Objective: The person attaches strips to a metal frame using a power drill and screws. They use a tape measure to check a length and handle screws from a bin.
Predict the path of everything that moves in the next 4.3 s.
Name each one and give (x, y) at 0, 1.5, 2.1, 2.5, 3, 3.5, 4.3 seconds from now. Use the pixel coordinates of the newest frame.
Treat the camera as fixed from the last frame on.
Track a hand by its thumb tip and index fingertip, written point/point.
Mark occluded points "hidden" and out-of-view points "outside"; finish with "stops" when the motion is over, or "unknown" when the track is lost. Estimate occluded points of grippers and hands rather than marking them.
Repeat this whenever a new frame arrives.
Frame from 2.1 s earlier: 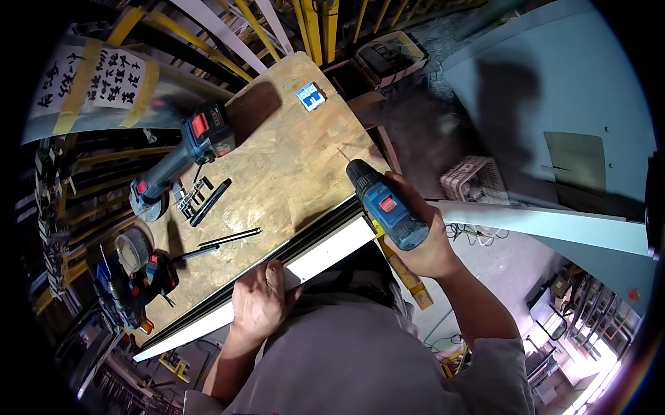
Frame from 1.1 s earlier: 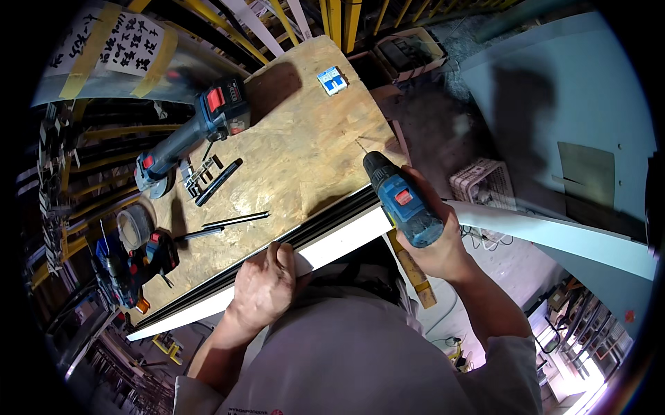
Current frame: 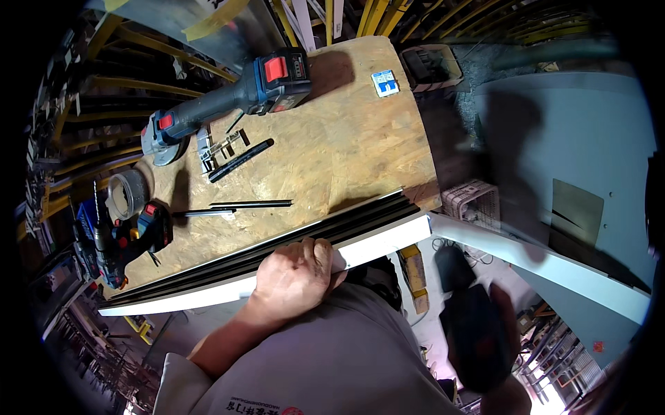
blue cordless drill with thin bit: (473, 324) (403, 364) (408, 366) (399, 363) (393, 358) (373, 355) (487, 237)
left hand: (336, 275)/(318, 245) (342, 277)/(325, 252) (343, 274)/(324, 251) (345, 279)/(327, 253) (345, 280)/(325, 255) (336, 285)/(319, 255) (324, 264)/(317, 234)
right hand: (486, 316)/(467, 280) (391, 382)/(409, 322) (398, 377)/(411, 327) (396, 382)/(406, 325) (390, 378)/(395, 325) (378, 397)/(385, 323) (464, 264)/(498, 210)

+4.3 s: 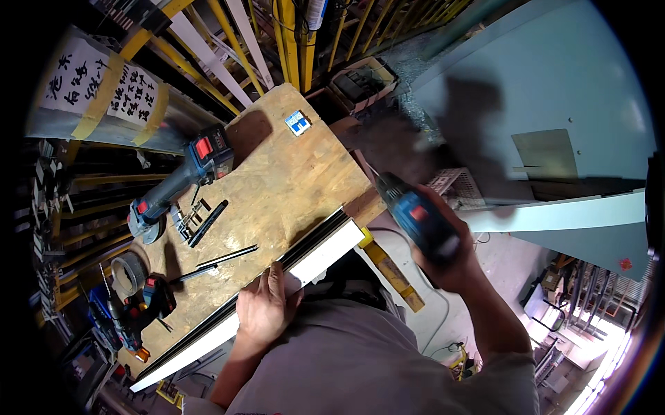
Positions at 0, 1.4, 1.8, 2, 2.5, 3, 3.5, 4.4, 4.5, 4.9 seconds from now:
blue cordless drill with thin bit: (420, 218) (361, 214) (364, 212) (362, 212) (362, 213) (364, 210) (418, 230) (382, 353) (377, 351) (368, 350)
left hand: (296, 291)/(278, 266) (289, 298)/(271, 275) (294, 293)/(277, 275) (296, 292)/(275, 271) (297, 296)/(278, 274) (298, 295)/(278, 273) (303, 295)/(283, 271) (312, 294)/(289, 271) stops
right hand: (409, 250)/(419, 190) (362, 240)/(357, 189) (361, 233)/(361, 186) (366, 233)/(362, 185) (364, 235)/(360, 184) (361, 233)/(362, 186) (408, 256)/(415, 204) (378, 371)/(373, 311) (376, 372)/(373, 309) (366, 384)/(360, 311)

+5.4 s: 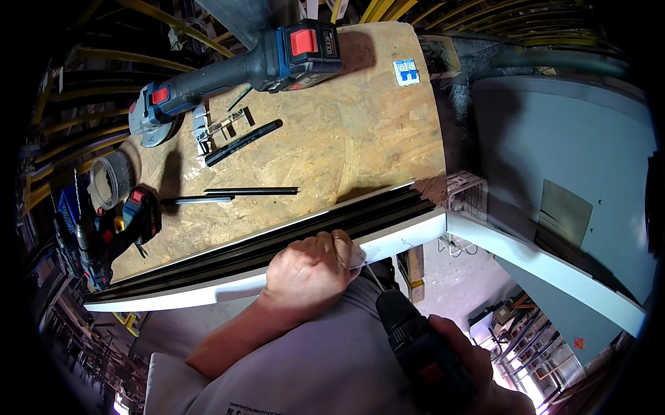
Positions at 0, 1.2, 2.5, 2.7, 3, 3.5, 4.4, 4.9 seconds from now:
blue cordless drill with thin bit: (424, 355) (418, 357) (422, 352) (418, 355) (413, 355) (410, 356) (398, 355) (409, 382)
left hand: (347, 268)/(337, 235) (348, 267)/(338, 237) (352, 267)/(340, 237) (352, 266)/(340, 237) (352, 268)/(340, 237) (352, 267)/(339, 239) (349, 267)/(335, 244) (330, 261)/(319, 232)
right hand: (403, 386)/(432, 316) (398, 393)/(427, 317) (418, 388)/(427, 309) (417, 385)/(422, 311) (410, 390)/(421, 311) (403, 397)/(420, 312) (414, 383)/(415, 317) (434, 394)/(422, 344)

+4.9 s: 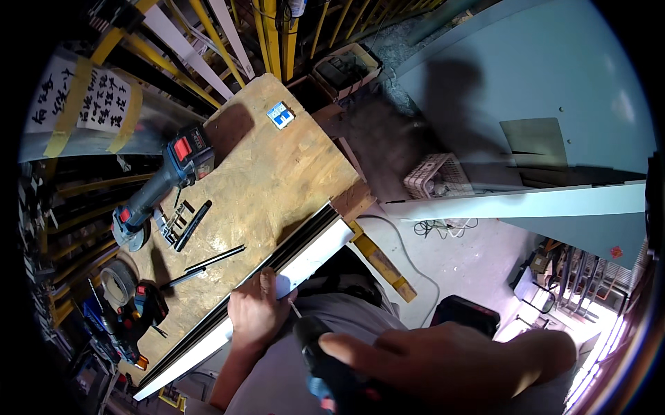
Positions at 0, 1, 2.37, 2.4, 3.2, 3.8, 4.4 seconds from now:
blue cordless drill with thin bit: (343, 379) (355, 212) (443, 244) (450, 249) (409, 315) (404, 304) (403, 301)
left hand: (291, 293)/(269, 274) (279, 299)/(262, 273) (301, 300)/(271, 270) (301, 299)/(270, 270) (309, 288)/(279, 274) stops
right hand: (388, 388)/(338, 341) (354, 235)/(351, 182) (414, 266)/(423, 237) (419, 270)/(428, 240) (406, 347)/(390, 286) (404, 335)/(378, 274) (402, 333)/(380, 277)

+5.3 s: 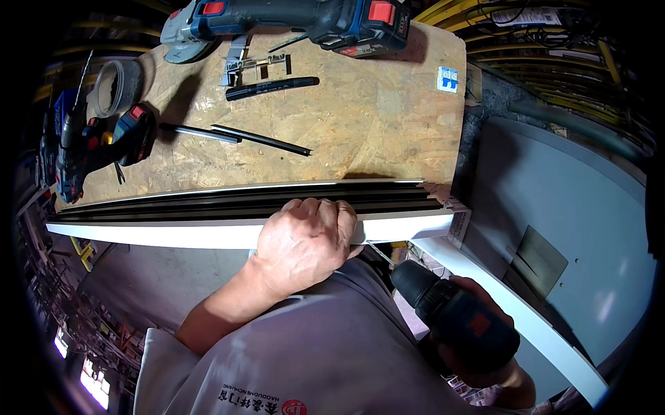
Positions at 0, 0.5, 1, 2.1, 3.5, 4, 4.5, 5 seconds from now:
blue cordless drill with thin bit: (459, 316) (456, 318) (459, 343) (452, 213) (441, 336) stops
white metal frame profile with black channels: (283, 218) (283, 217) (282, 217) (297, 212) (280, 216) stops
left hand: (348, 245)/(337, 206) (353, 239)/(337, 206) (339, 245)/(337, 204) (327, 235)/(329, 199) (345, 245)/(336, 209) (346, 245)/(338, 207) (349, 243)/(337, 208) (353, 240)/(335, 209)
right hand: (435, 347)/(453, 277) (438, 349)/(453, 277) (441, 351)/(464, 294) (437, 225)/(467, 189) (418, 357)/(445, 298) (418, 366)/(446, 300) (421, 368)/(446, 303) (420, 372)/(445, 298)

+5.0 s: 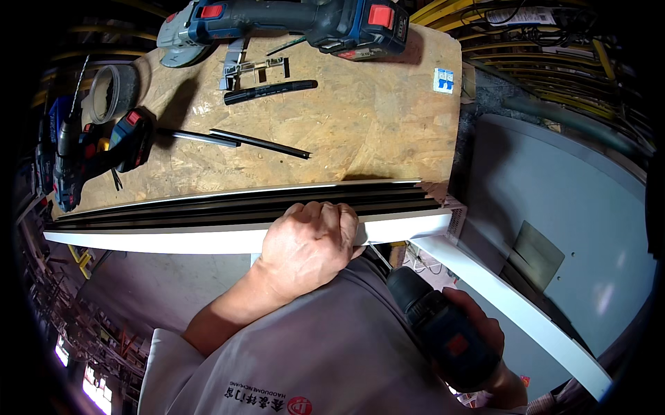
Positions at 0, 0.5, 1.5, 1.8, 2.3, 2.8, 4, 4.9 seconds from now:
blue cordless drill with thin bit: (445, 330) (445, 329) (441, 330) (439, 330) (435, 334) (426, 339) (416, 343) (412, 345)
left hand: (354, 241)/(337, 211) (351, 245)/(340, 209) (350, 246)/(338, 210) (350, 245)/(338, 210) (348, 250)/(339, 210) (344, 251)/(338, 210) (350, 248)/(338, 211) (349, 249)/(338, 212)
right hand: (424, 367)/(447, 295) (425, 361)/(446, 293) (424, 366)/(442, 289) (422, 367)/(441, 289) (418, 370)/(435, 290) (416, 383)/(430, 292) (412, 386)/(421, 303) (415, 384)/(421, 309)

